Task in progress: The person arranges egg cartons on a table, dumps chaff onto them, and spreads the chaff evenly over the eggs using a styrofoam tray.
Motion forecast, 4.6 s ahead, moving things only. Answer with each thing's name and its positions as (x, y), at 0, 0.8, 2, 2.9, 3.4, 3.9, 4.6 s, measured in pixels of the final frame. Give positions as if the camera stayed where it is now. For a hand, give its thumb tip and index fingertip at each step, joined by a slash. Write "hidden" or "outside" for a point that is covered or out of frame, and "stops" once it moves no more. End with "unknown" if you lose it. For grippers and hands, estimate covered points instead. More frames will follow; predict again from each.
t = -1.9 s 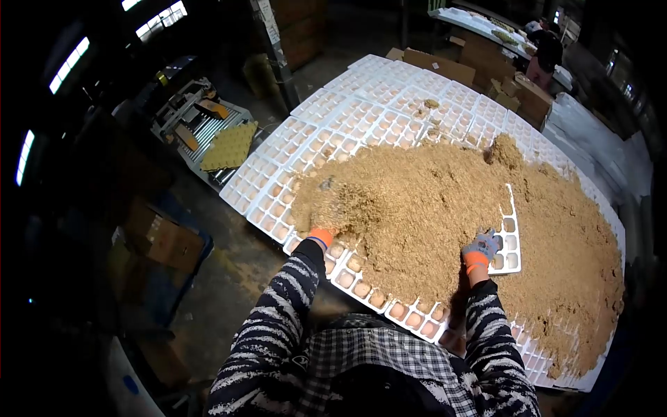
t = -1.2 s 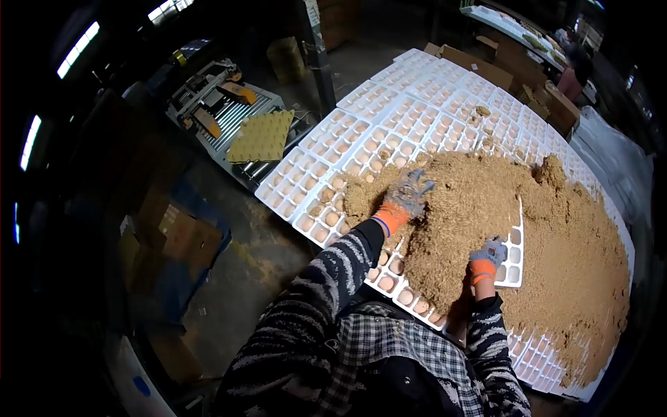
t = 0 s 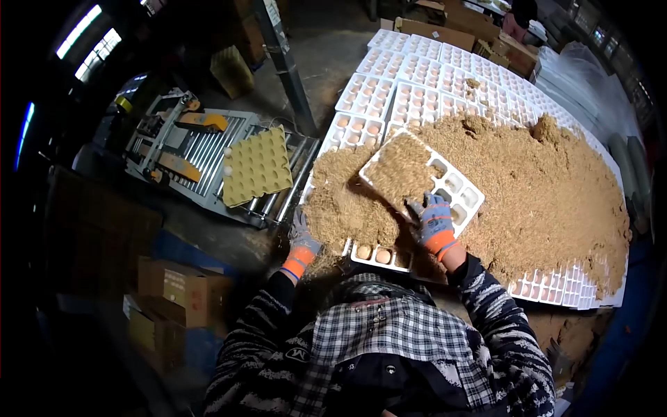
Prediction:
white styrofoam egg tray: (422, 188) (414, 230) (529, 167) (401, 108) (425, 66) (351, 135) (372, 169)
left hand: (322, 238)/(318, 210) (335, 223)/(312, 188) (407, 187)/(407, 166) (350, 217)/(346, 200) (351, 216)/(349, 199) (351, 214)/(349, 198) (293, 231)/(283, 209)
right hand: (413, 228)/(411, 202) (416, 266)/(418, 247) (510, 159)/(523, 151) (415, 134)/(399, 125) (415, 81)/(412, 65) (360, 168)/(344, 148) (377, 206)/(363, 184)

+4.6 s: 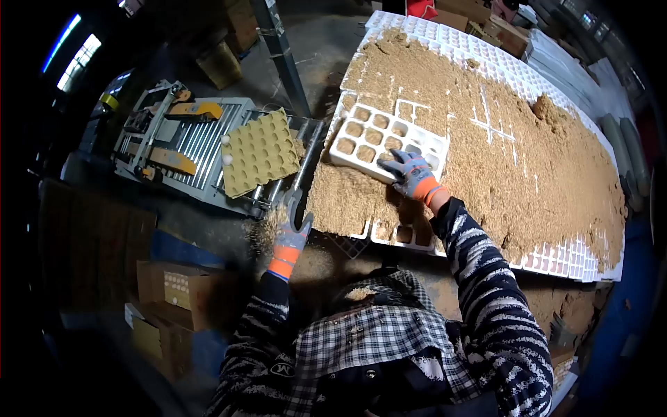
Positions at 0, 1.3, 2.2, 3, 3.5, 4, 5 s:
white styrofoam egg tray: (389, 147) (399, 160) (379, 131) (458, 180) (550, 229) (559, 183) (613, 218)
left hand: (312, 216)/(300, 193) (334, 180)/(333, 157) (342, 191)/(324, 166) (449, 219)/(461, 192) (534, 257)/(547, 243) (553, 209)/(559, 194) (613, 225)/(610, 213)
right hand: (396, 185)/(381, 162) (416, 205)/(396, 188) (379, 164)/(368, 148) (478, 332)/(490, 315) (478, 364)/(484, 353) (497, 360)/(499, 353) (554, 352)/(557, 346)

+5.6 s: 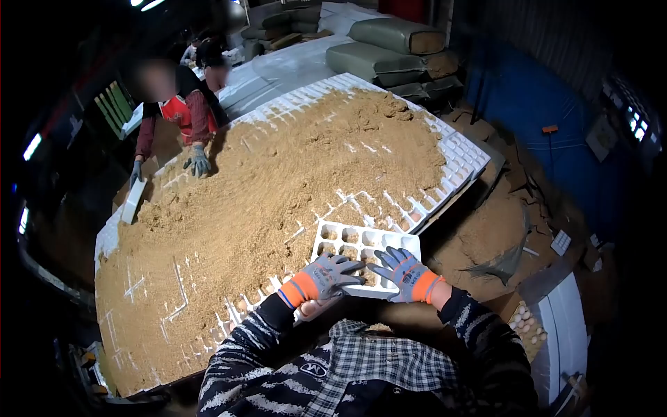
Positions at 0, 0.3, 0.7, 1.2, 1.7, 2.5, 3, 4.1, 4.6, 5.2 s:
white styrofoam egg tray: (366, 259) (364, 216) (398, 145) (328, 117) (224, 211) (145, 322) (159, 338) (141, 289) (201, 217) (193, 349)
left hand: (342, 291)/(364, 280) (347, 253)/(366, 236) (359, 245)/(359, 223) (339, 206)/(325, 189) (277, 257)/(266, 246) (166, 350)/(145, 330) (185, 351)/(165, 339) (159, 286)/(145, 284) (211, 245)/(207, 225) (213, 342)/(189, 335)
right hand: (388, 298)/(369, 264) (393, 250)/(373, 233) (390, 168)/(386, 150) (330, 138)/(321, 123) (249, 223)/(227, 223) (164, 317)/(157, 327) (262, 268)/(250, 249) (350, 239)/(349, 223) (347, 238)/(346, 223) (436, 270)/(438, 253)

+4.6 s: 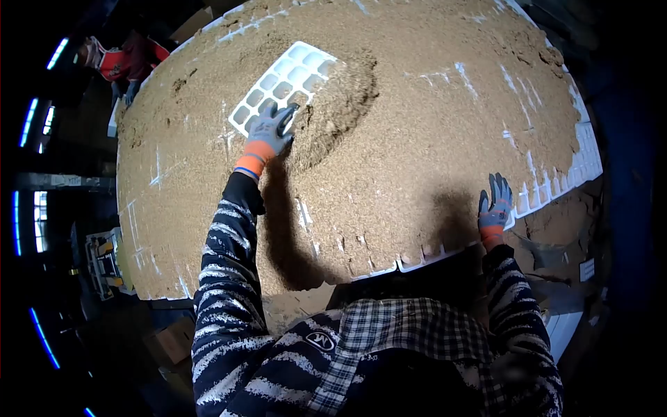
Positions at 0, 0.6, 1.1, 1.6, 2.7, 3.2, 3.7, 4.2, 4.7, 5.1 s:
white styrofoam egg tray: (285, 92) (244, 280) (440, 169) (407, 116) (551, 163) (585, 115) (492, 39) (551, 50) (583, 106) (616, 149)
left hand: (291, 136)/(292, 106) (271, 269)/(240, 261) (468, 190)/(455, 161) (437, 131)/(410, 110) (556, 180)/(551, 159) (586, 146)/(588, 125) (508, 57)/(496, 40) (555, 77)/(555, 64) (584, 132)/(585, 120) (610, 169)/(613, 167)
right hand: (484, 193)/(492, 175) (537, 271)/(547, 256) (550, 294)/(558, 284) (570, 268)/(575, 257) (598, 256)/(601, 247) (606, 179)/(610, 169) (593, 157)/(602, 152) (595, 156)/(602, 152) (602, 161)/(601, 155) (612, 184)/(622, 162)

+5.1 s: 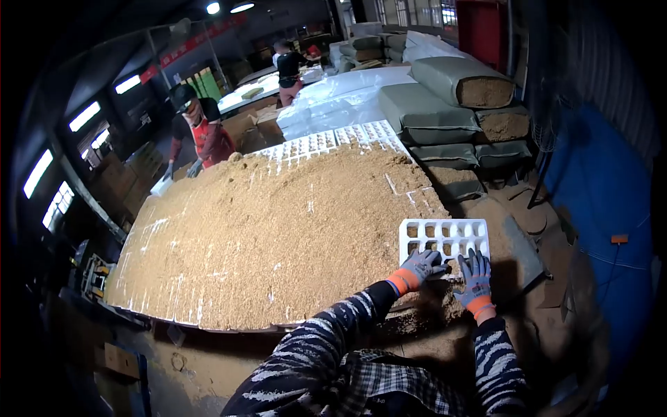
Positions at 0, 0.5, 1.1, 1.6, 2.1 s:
white styrofoam egg tray: (443, 244) (353, 302) (482, 279) (327, 223) (358, 180)
left hand: (431, 274)/(446, 269) (308, 317)/(300, 287) (254, 291)/(243, 275) (253, 286)/(245, 274) (253, 284)/(245, 272)
right hand: (454, 293)/(462, 256) (373, 324)/(358, 310) (459, 282)/(487, 273) (331, 259)/(331, 232) (373, 199)/(366, 182)

